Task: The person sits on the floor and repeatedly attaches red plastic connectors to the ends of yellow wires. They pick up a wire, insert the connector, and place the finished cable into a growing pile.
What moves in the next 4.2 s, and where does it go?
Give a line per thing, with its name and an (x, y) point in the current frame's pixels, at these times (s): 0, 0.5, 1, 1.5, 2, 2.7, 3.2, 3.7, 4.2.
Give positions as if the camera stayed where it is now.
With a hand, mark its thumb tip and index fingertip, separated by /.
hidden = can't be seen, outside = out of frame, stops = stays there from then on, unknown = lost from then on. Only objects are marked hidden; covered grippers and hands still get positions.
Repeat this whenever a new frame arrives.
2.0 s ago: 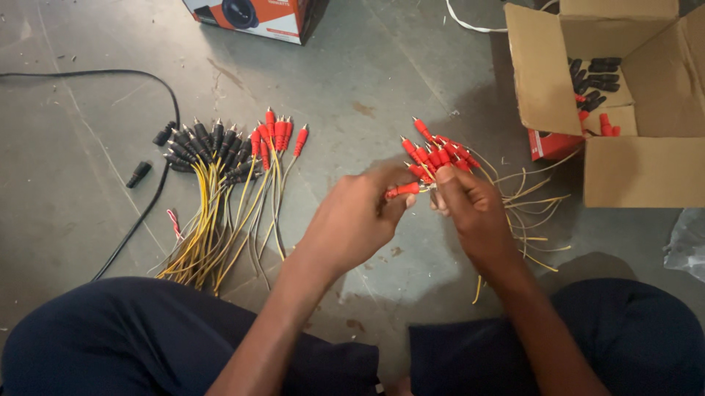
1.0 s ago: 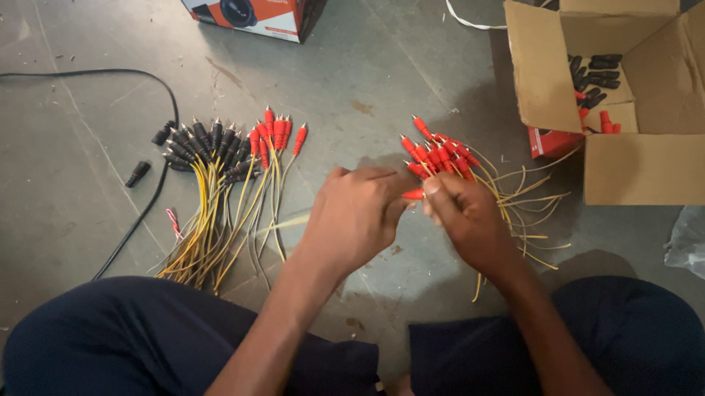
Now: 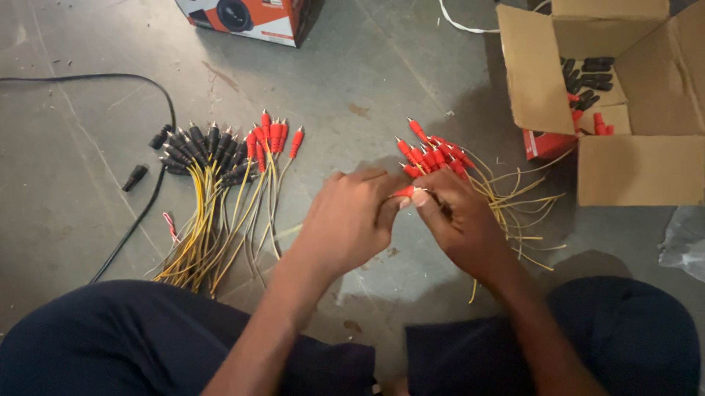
yellow wire with red connector: (404, 192) (412, 203) (412, 201) (411, 199) (380, 157) (419, 173) (423, 181) (412, 165) (412, 165)
yellow wire with red connector: (296, 142) (296, 142) (296, 142) (296, 142) (296, 142) (296, 128) (322, 136) (410, 185) (413, 184)
left hand: (399, 199)/(405, 186) (402, 212)/(411, 195) (404, 208)/(412, 194) (404, 207)/(404, 197) (386, 158)/(383, 159) (326, 171)/(301, 155) (321, 167)/(319, 152) (383, 190)/(392, 183) (408, 195)/(416, 178)
right hand: (417, 195)/(418, 187) (425, 183)/(427, 218) (423, 189)/(431, 218) (424, 185)/(419, 195) (385, 217)/(388, 190) (458, 176)/(459, 162) (457, 174)/(457, 162) (430, 179)/(414, 187) (433, 173)/(416, 199)

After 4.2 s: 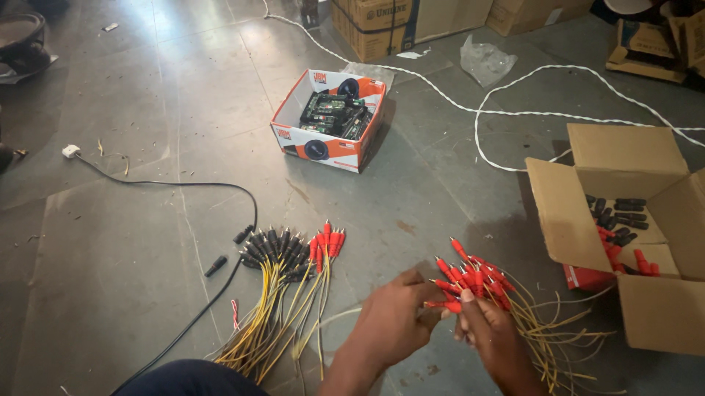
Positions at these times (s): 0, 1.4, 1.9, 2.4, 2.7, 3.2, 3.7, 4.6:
yellow wire with red connector: (447, 306) (459, 309) (454, 313) (443, 309) (447, 312) (446, 312) (439, 312) (429, 303)
left hand: (442, 314)/(449, 300) (441, 315)/(449, 300) (445, 308)/(436, 325) (452, 310)/(449, 314) (440, 303)/(437, 331) (440, 295)/(432, 336) (438, 291)/(429, 334) (444, 302)/(443, 302)
right hand: (470, 297)/(455, 319) (477, 292)/(457, 306) (471, 297)/(447, 312) (468, 292)/(460, 318) (463, 299)/(438, 303) (465, 299)/(457, 320) (468, 300)/(465, 322) (482, 294)/(474, 319)

